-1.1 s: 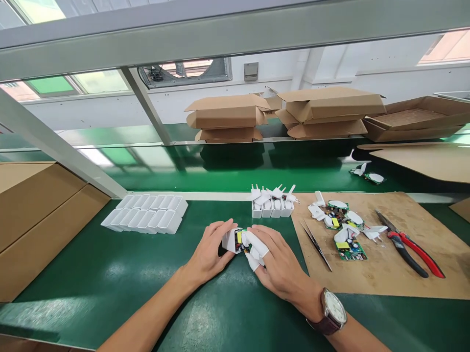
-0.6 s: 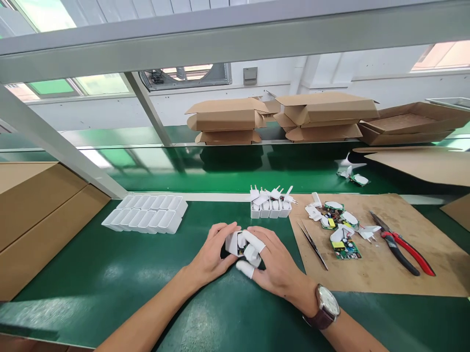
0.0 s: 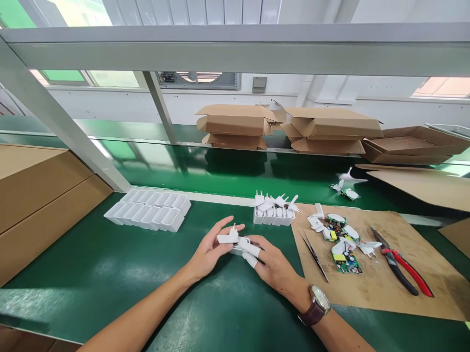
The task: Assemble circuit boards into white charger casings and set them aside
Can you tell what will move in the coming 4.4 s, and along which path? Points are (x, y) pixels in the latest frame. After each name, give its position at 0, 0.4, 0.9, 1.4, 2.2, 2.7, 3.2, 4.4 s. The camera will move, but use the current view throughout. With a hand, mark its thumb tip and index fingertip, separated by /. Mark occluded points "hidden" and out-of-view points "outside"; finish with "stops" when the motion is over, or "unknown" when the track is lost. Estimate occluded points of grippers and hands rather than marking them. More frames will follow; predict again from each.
white charger casing: (238, 247) (239, 249) (240, 250) (240, 252) (237, 249) (246, 253) (247, 252) (246, 211)
left hand: (234, 242)/(235, 218) (241, 255)/(232, 217) (239, 254)/(230, 217) (235, 248)/(233, 221) (239, 255)/(233, 220) (242, 259)/(239, 232) (242, 259)/(238, 231) (247, 217)/(239, 199)
right hand: (250, 254)/(237, 244) (250, 256)/(237, 249) (252, 260)/(240, 252) (251, 258)/(239, 251) (249, 258)/(236, 249) (249, 246)/(239, 243) (249, 247)/(239, 244) (280, 220)/(286, 205)

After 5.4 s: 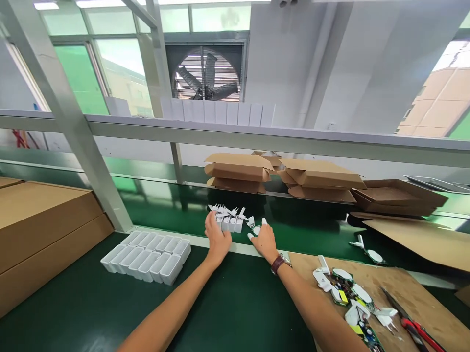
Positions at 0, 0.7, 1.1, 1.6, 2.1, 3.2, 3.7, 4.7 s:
row of assembled white chargers: (228, 221) (150, 215) stops
circuit board with white plug: hidden (287, 321) (307, 329) (300, 308) (287, 281) (281, 297) (277, 298) (239, 294)
white charger casing: (170, 270) (169, 268) (211, 275) (241, 291) (245, 299) (246, 303) (248, 306) (249, 293)
circuit board with white plug: (374, 256) (374, 256) (374, 256) (374, 256) (374, 256) (374, 256) (374, 256) (293, 244)
left hand: (224, 231)/(215, 211) (170, 270)/(168, 267) (209, 282)/(204, 285) (243, 313)/(242, 271) (244, 314)/(241, 269) (248, 317)/(251, 282) (253, 323)/(254, 282) (239, 298)/(243, 269)

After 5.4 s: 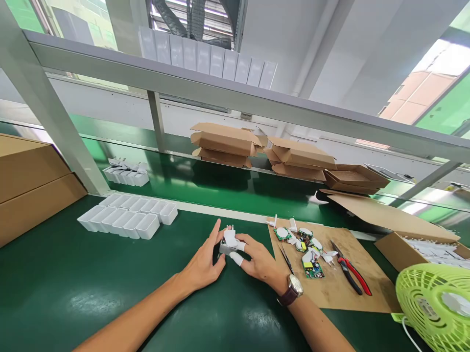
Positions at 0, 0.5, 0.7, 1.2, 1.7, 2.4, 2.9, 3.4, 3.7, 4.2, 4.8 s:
circuit board with white plug: (230, 240) (229, 247) (228, 247) (226, 250) (226, 251) hidden hidden hidden hidden hidden hidden
white charger casing: (229, 246) (229, 251) (228, 252) (228, 253) (228, 254) (228, 250) (233, 255) (230, 258) (224, 250) stops
metal tweezers: (286, 258) (286, 258) (286, 258) (286, 258) (286, 258) (286, 258) (286, 258) (286, 258) (286, 258) (286, 259) (267, 242)
left hand: (221, 253)/(219, 218) (229, 263)/(220, 223) (229, 265)/(218, 222) (221, 254)/(222, 226) (219, 256)/(224, 230) (228, 261)/(222, 225) (227, 263)/(228, 235) (229, 263)/(235, 238) (222, 254)/(232, 236) (225, 254)/(231, 233) (225, 256)/(233, 235)
right hand: (234, 254)/(227, 243) (235, 257)/(225, 248) (235, 257)/(227, 247) (233, 260)/(228, 249) (233, 260)/(228, 247) (234, 253)/(228, 244) (236, 249)/(224, 246) (233, 249)/(224, 247) (250, 246)/(245, 239) (298, 275)/(297, 279) (259, 245)/(254, 245)

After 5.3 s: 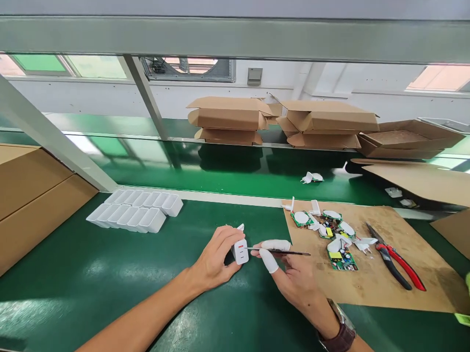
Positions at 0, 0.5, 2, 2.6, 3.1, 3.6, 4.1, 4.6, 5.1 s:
metal tweezers: (279, 251) (276, 258) (275, 278) (279, 264) (319, 272) (274, 263) (264, 281) (295, 263) (318, 272)
right hand: (261, 252)/(255, 249) (260, 253)/(253, 251) (255, 266)/(246, 263) (260, 254)/(253, 253) (306, 262)/(299, 251) (260, 255)/(250, 246) (254, 264)/(243, 253) (279, 250)/(271, 243) (320, 278)/(309, 258)

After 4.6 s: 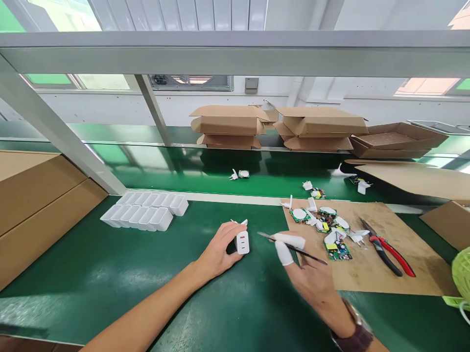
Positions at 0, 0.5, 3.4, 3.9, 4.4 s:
metal tweezers: (293, 247) (316, 263) (321, 264) stops
circuit board with white plug: (360, 184) (360, 184) (360, 184) (350, 194) (344, 200)
right hand: (279, 242)/(272, 236) (319, 270)/(308, 253) (321, 195)/(324, 193) unknown

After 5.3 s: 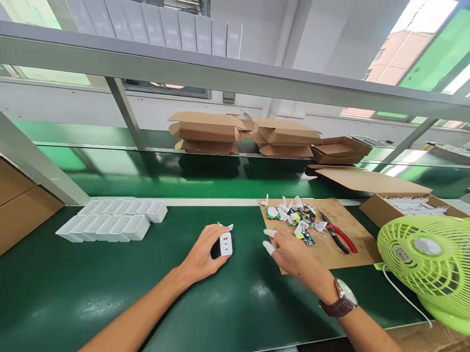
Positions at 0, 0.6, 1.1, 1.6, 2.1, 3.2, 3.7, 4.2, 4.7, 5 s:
circuit board with white plug: hidden (230, 226) (229, 235) (229, 231) (221, 233) (247, 203) stops
white charger casing: (225, 244) (220, 234) (230, 240) (232, 239) (220, 238) (247, 212) stops
circuit board with white plug: (272, 212) (272, 212) (272, 212) (272, 212) (272, 212) (272, 212) (272, 212) (270, 212) (282, 200) (239, 248)
white charger casing: (157, 211) (157, 211) (157, 211) (157, 211) (157, 211) (157, 211) (183, 213) (213, 232) (213, 232) (213, 235)
left hand: (226, 249)/(232, 229) (215, 236)/(219, 226) (227, 253)/(223, 233) (226, 253)/(220, 228) (221, 243)/(209, 218) (209, 219)/(209, 203) (179, 213)/(176, 217) (217, 239)/(212, 237) (216, 241)/(215, 236) (217, 243)/(218, 224)
right hand: (270, 241)/(266, 239) (233, 247)/(231, 234) (231, 252)/(226, 237) (234, 242)/(225, 237) (236, 238)/(228, 234) (216, 271)/(212, 270) (223, 258)/(219, 260) (275, 220)/(264, 213) (284, 194)/(271, 190) (232, 235)/(231, 231)

